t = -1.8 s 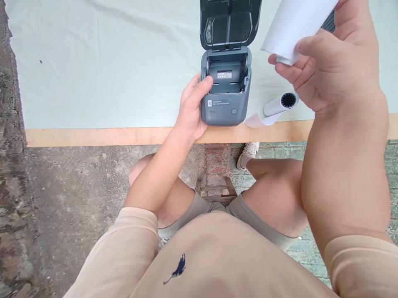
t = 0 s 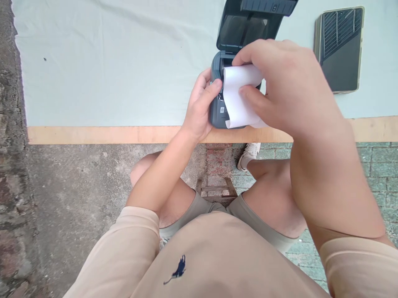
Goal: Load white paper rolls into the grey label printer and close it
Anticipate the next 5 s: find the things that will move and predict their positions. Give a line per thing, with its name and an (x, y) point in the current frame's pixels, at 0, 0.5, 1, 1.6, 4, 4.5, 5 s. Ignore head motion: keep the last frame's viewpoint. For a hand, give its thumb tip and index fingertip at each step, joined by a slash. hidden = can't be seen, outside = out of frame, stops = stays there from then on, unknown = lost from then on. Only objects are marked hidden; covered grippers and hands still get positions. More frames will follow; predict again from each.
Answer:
grey label printer: (221, 74) (233, 67) (242, 71) (238, 89) (239, 76) (241, 74) (242, 73)
thick white paper roll with small core: (241, 80) (235, 87) (241, 92) (235, 121) hidden (316, 48) (316, 48)
thin white paper roll with wide black core: (283, 106) (283, 106) (283, 106) (283, 106) (283, 106) (283, 106) (287, 94)
left hand: (217, 73)/(225, 70) (219, 78)/(227, 74) (221, 79)/(230, 70) (229, 85)/(227, 72) (217, 75)/(227, 65) (210, 71)/(226, 63) (206, 70)/(228, 61)
right hand: (250, 90)/(233, 71) (238, 107)/(239, 95) (312, 1)/outside (239, 102)/(240, 61) unknown

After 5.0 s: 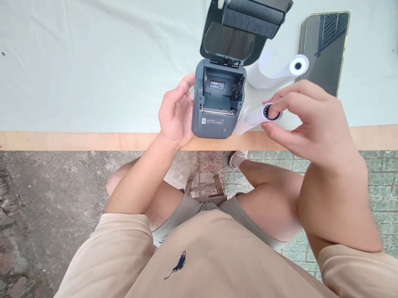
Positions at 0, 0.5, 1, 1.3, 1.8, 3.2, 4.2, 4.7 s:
grey label printer: (220, 88) (218, 82) (214, 83) (215, 87) (219, 91) (219, 91) (211, 95) (216, 93)
thin white paper roll with wide black core: (261, 115) (229, 106) (216, 102) (212, 104) (219, 109) (220, 104) (266, 114) (238, 135)
left hand: (182, 83)/(204, 76) (183, 83)/(203, 78) (179, 86)/(203, 82) (201, 111)/(203, 86) (209, 120)/(206, 82) (194, 86)/(207, 91) (191, 92)/(206, 88) (198, 90)/(211, 82)
right hand: (266, 126)/(274, 121) (229, 115)/(235, 102) (221, 113)/(225, 109) (213, 125)/(217, 119) (270, 71)/outside (293, 60)/(275, 71) (265, 121)/(263, 105) (285, 91)/(301, 57)

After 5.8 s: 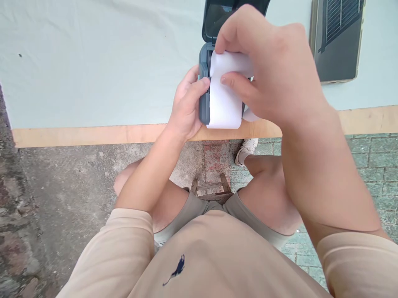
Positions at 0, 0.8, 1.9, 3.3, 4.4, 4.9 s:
grey label printer: (208, 70) (209, 69) (209, 71) (226, 86) stops
thick white paper roll with small core: (229, 68) (228, 69) (226, 79) (227, 122) (226, 120) (223, 119)
left hand: (208, 74)/(213, 65) (209, 76)/(216, 69) (209, 69)/(212, 65) (198, 75)/(214, 67) (198, 81)/(211, 71) (203, 83)/(211, 70)
right hand: (237, 81)/(217, 53) (242, 82)/(220, 55) (236, 87)/(217, 66) outside/(256, 6) (234, 101)/(220, 54) (235, 110)/(216, 55)

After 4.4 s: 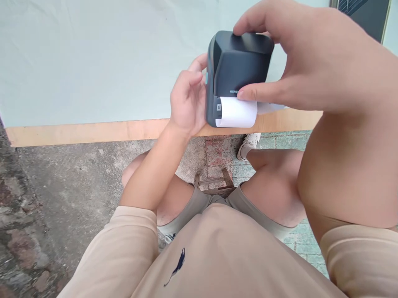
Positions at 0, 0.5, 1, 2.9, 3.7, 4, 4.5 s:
grey label printer: (238, 76) (238, 76) (235, 62) (236, 68) (221, 65) (232, 64) (237, 57)
thick white paper roll with small core: (237, 113) (233, 112) (236, 77) (343, 14) stops
thin white paper roll with wide black core: (267, 108) (267, 108) (267, 108) hidden (248, 57) (239, 69) (240, 75)
left hand: (205, 69)/(220, 58) (210, 72)/(219, 57) (208, 63)/(219, 61) (219, 62)/(231, 60) (216, 67)/(224, 57) (214, 65)/(224, 59) (226, 77)/(226, 56)
right hand: (244, 92)/(231, 38) (244, 102)/(226, 39) outside/(271, 24) unknown

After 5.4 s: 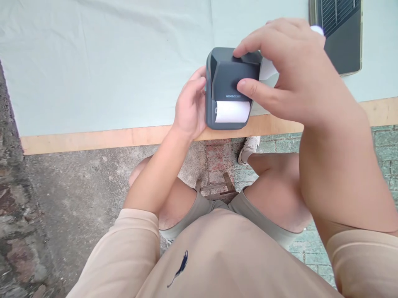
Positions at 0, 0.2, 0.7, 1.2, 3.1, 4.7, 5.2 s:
grey label printer: (231, 85) (232, 85) (233, 85) (230, 69) (228, 71) (232, 69) (234, 86)
thick white paper roll with small core: (316, 33) (316, 33) (316, 33) (316, 33) (244, 100) (234, 87) (231, 121)
thin white paper roll with wide black core: (232, 112) (232, 112) (230, 114) (232, 80) (278, 100) stops
left hand: (206, 70)/(222, 68) (209, 75)/(220, 67) (209, 77)/(220, 68) (216, 76)/(224, 63) (216, 80)/(221, 71) (227, 94)/(221, 69) (225, 83)/(224, 68)
right hand: (239, 89)/(232, 62) (242, 102)/(230, 59) (243, 105)/(237, 57) (241, 83)/(234, 75) (248, 105)/(237, 84) (261, 52)/(247, 41) (237, 100)/(234, 48)

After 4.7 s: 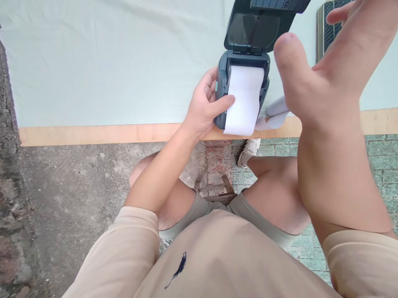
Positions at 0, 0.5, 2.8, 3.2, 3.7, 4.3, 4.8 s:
grey label printer: (244, 70) (245, 87) (244, 85) (244, 84) (244, 83) (244, 82) (236, 81)
thick white paper roll with small core: (245, 89) (240, 121) hidden (301, 66) (298, 76) stops
thin white paper roll with wide black core: (276, 108) (276, 108) (276, 108) (276, 108) (276, 108) (291, 100) (261, 77)
left hand: (238, 95)/(232, 70) (238, 83)/(236, 69) (232, 79)/(241, 75) (232, 81)/(239, 74) (230, 81)/(236, 72) stops
right hand: (276, 55)/(261, 45) (247, 101)/(247, 51) unknown

